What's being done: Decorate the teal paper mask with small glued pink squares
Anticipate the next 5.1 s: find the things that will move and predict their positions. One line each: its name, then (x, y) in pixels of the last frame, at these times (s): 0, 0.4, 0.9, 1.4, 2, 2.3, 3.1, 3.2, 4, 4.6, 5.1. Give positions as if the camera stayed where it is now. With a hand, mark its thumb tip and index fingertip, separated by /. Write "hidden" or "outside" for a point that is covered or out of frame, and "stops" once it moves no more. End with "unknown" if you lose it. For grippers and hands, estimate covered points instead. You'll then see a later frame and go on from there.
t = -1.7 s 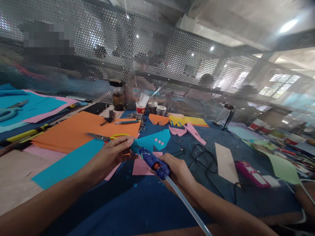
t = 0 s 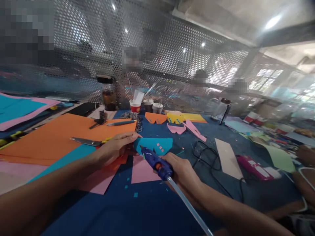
right hand: (160, 171)/(158, 164) (162, 172)/(158, 165) (161, 170)/(158, 165) (162, 172)/(157, 165) (161, 171)/(158, 166) (161, 172)/(158, 166) (161, 172)/(158, 167) (161, 172)/(158, 166) (161, 171)/(158, 167) (161, 172)/(159, 168) (161, 171)/(162, 171)

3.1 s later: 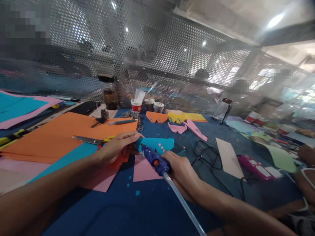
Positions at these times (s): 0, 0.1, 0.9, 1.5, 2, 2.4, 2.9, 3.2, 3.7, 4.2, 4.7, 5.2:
blue hot glue gun: (156, 161) (156, 161) (156, 161) (156, 161) (156, 161) (156, 161) (157, 161) (159, 158) (157, 160) (157, 160) (161, 158) (173, 157)
right hand: (162, 170)/(160, 165) (162, 170)/(160, 165) (163, 170)/(160, 165) (162, 170)/(161, 166) (163, 170)/(163, 169) (162, 170)/(163, 169) (162, 170)/(161, 168) (158, 167)/(161, 165) (160, 168)/(159, 162) (159, 167)/(159, 162) (158, 168)/(160, 163) (173, 170)/(172, 168)

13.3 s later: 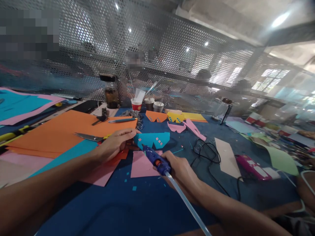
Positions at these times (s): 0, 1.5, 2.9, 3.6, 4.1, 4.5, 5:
blue hot glue gun: (157, 161) (157, 160) (157, 160) (157, 160) (156, 160) (157, 160) (164, 155)

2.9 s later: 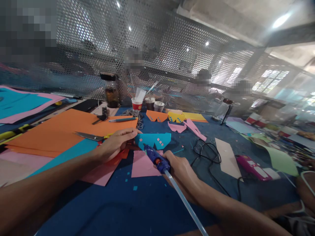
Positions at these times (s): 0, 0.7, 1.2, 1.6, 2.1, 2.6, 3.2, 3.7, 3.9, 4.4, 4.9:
blue hot glue gun: (157, 160) (157, 160) (157, 160) (158, 160) (165, 155) (170, 160) (170, 164) (170, 166) (171, 163) (173, 158) (161, 163)
small pink paper square: hidden hidden hidden hidden hidden hidden hidden hidden hidden (148, 152) (144, 147)
right hand: (160, 166)/(163, 162) (160, 166)/(163, 163) (160, 166)/(163, 163) (161, 166)/(164, 164) (160, 163)/(164, 160) (169, 172)/(173, 168) (174, 176)/(176, 173) (173, 177)/(177, 172) (174, 175)/(176, 172) (172, 168)/(177, 165) (173, 169)/(163, 160)

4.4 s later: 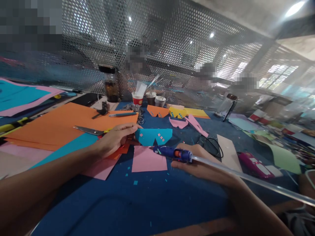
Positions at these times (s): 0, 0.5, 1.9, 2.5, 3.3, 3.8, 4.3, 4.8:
blue hot glue gun: (174, 153) (162, 159) (160, 159) (162, 155) (162, 154) (159, 155) stops
small pink paper square: (149, 147) (145, 142) (144, 141) (146, 139) (146, 137) (144, 138) stops
right hand: (173, 164)/(179, 161) (174, 165)/(164, 156) (171, 163)/(162, 154) (162, 162)/(163, 155) (156, 163)/(159, 162) (154, 165)/(161, 164) stops

